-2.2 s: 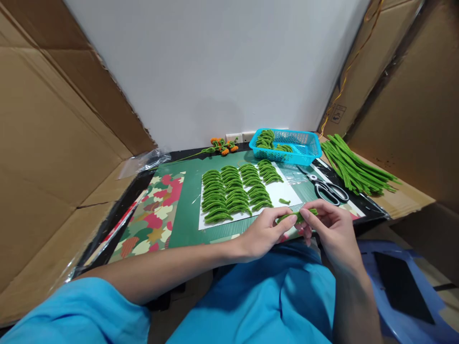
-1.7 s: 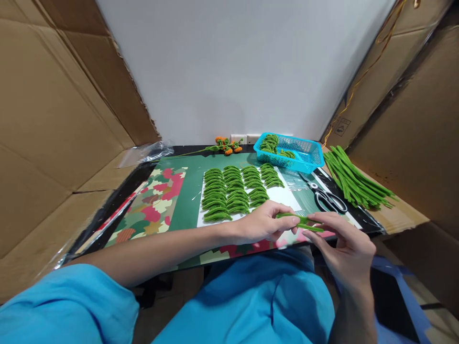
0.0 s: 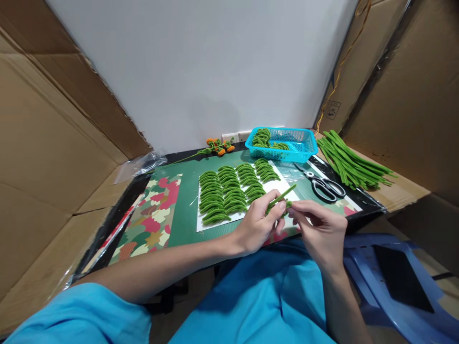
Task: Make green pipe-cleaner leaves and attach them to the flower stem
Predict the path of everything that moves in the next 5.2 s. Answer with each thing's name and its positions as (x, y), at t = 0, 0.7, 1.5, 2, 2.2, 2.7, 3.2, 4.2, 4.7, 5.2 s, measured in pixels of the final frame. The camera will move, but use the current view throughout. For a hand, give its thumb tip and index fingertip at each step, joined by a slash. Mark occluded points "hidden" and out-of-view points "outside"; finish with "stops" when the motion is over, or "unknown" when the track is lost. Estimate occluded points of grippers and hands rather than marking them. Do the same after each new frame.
green pipe-cleaner leaf: (282, 199) (283, 202) (283, 205) (283, 206) (285, 205) (280, 202) (273, 213) (283, 208) (279, 208) (279, 208)
left hand: (290, 200)/(284, 212) (297, 207)/(287, 216) (296, 210)/(290, 214) (297, 214)/(287, 217) (294, 214)/(285, 222) (292, 207)/(282, 216) (296, 214)/(292, 223) (291, 211)/(282, 222) (290, 207)/(286, 211) (292, 208)/(286, 213)
right hand: (290, 210)/(288, 208) (297, 203)/(294, 204) (294, 202)/(295, 202) (294, 201)/(295, 199) (295, 202)/(292, 194) unknown

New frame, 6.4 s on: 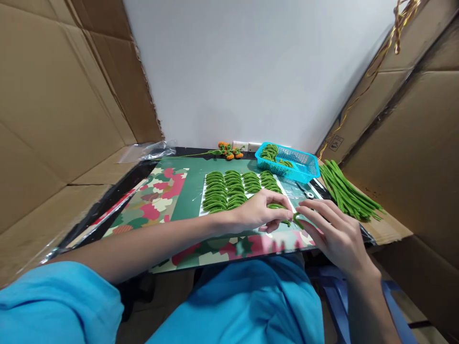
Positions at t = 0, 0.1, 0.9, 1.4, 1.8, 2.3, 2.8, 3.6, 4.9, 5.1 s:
green pipe-cleaner leaf: (286, 212) (286, 210) (302, 223) (304, 235) (300, 229) (292, 222) (297, 210) (301, 214) (287, 217) (285, 217)
left hand: (300, 216)/(290, 219) (300, 215)/(289, 218) (305, 222)/(292, 224) (307, 234)/(293, 235) (312, 233)/(299, 235) (316, 231)/(301, 235) (294, 225)/(288, 231) (297, 221)/(290, 228) (310, 218)/(296, 227) (307, 224)/(294, 228)
right hand: (302, 219)/(295, 209) (302, 219)/(295, 210) (302, 223)/(297, 224) (301, 235)/(295, 241) (305, 233)/(301, 244) (308, 228)/(305, 245) (302, 208)/(310, 235) (302, 207)/(311, 230) (301, 217)/(299, 232) (301, 216)/(301, 235)

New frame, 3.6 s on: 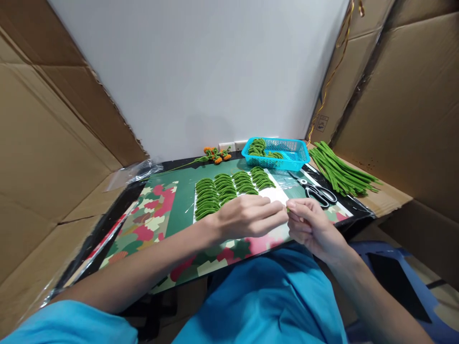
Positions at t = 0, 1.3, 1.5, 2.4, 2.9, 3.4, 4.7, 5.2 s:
green pipe-cleaner leaf: (288, 209) (274, 215) (272, 215) (271, 212) (280, 211) hidden (271, 214) (273, 211)
left hand: (284, 217)/(279, 225) (294, 213)/(284, 224) (293, 219)/(283, 225) (290, 218)/(279, 223) (289, 203)/(279, 217) (283, 218)/(277, 225) (288, 213)/(281, 218) (286, 209)/(282, 219)
right hand: (286, 202)/(301, 223) (289, 212)/(291, 227) (288, 211)/(293, 229) (287, 209)/(294, 227) (288, 212)/(287, 222) (286, 208)/(294, 228) (286, 210)/(289, 225) (287, 212)/(285, 221)

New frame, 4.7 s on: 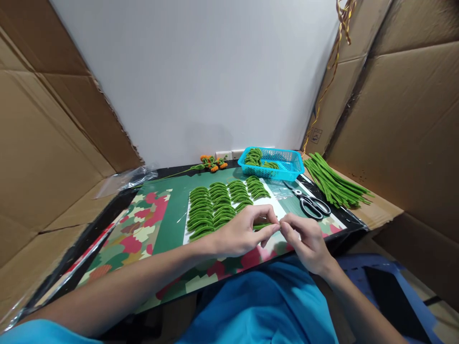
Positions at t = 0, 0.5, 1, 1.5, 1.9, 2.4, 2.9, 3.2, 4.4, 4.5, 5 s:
green pipe-cleaner leaf: (265, 226) (268, 223) (273, 221) (278, 219) (276, 220) (277, 220) (283, 227) (288, 220) (282, 228) stops
left hand: (283, 226)/(276, 231) (281, 222)/(277, 231) (274, 226)/(270, 233) (284, 223)/(283, 234) (283, 226)/(280, 229) (281, 229)/(275, 233) (287, 229)/(277, 234) (285, 228)/(280, 232) (286, 235)/(273, 238) (285, 234)/(272, 237) (285, 242)/(275, 246)
right hand: (281, 223)/(283, 238) (282, 224)/(280, 233) (277, 215)/(284, 234) (283, 211)/(281, 220) (278, 219)/(276, 225) (276, 224)/(278, 216) (290, 221)/(288, 210) (293, 217)/(296, 201) (288, 224)/(281, 223) (288, 223)/(281, 222) (281, 226)/(279, 221)

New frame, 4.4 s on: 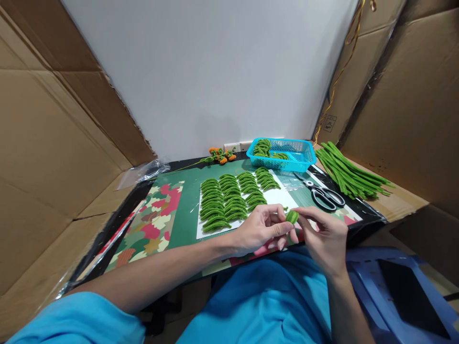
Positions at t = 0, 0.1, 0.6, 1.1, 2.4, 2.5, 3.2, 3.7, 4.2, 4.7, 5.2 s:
green pipe-cleaner leaf: (292, 217) (292, 216) (291, 219) (288, 216) (293, 216) (294, 216) (287, 219) (287, 190) (274, 194) (306, 193) (308, 193)
left hand: (297, 224)/(283, 227) (296, 223)/(282, 226) (296, 230)/(285, 235) (292, 227)/(280, 229) (292, 223)/(279, 234) (292, 223)/(278, 237) (287, 227)/(265, 238) (286, 229)/(282, 249) (292, 237)/(281, 250) (287, 202)/(283, 201) (285, 202)/(284, 205)
right hand: (299, 213)/(291, 213) (298, 213)/(291, 211) (291, 216)/(289, 210) (294, 214)/(293, 211) (298, 212)/(297, 208) (298, 213)/(300, 206) (291, 218)/(290, 215) (286, 184)/(288, 185) (278, 193)/(277, 192) (306, 194)/(310, 196) (312, 193)/(312, 193)

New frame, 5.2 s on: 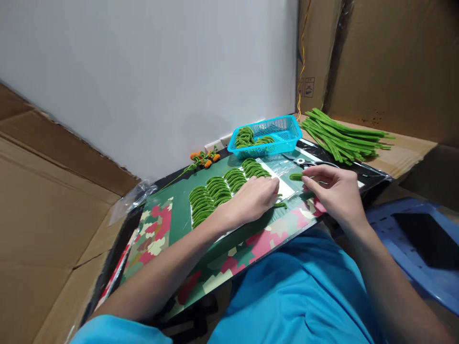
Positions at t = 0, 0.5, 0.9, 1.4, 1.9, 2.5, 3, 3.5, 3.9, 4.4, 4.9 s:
green pipe-cleaner leaf: (297, 177) (290, 187) (291, 186) (288, 186) (289, 185) (288, 187) (288, 188) (264, 175) (267, 176) (266, 176) (257, 182)
left hand: (276, 193)/(276, 197) (285, 183)/(289, 186) (290, 181)/(285, 183) (289, 181)/(283, 184) (292, 185)/(289, 184) (286, 187)/(286, 187) (285, 187)/(290, 186) (258, 176)/(260, 178) (263, 179)/(261, 182) (262, 178)/(262, 182) (293, 203)/(294, 193)
right hand: (302, 177)/(302, 175) (290, 185)/(291, 184) (293, 183)/(294, 182) (287, 191)/(290, 185) (288, 190)/(291, 187) (288, 188)/(289, 183) (288, 188)/(293, 181) (288, 186)/(282, 188) (286, 189)/(280, 192) (284, 190)/(280, 193) (295, 184)/(295, 185)

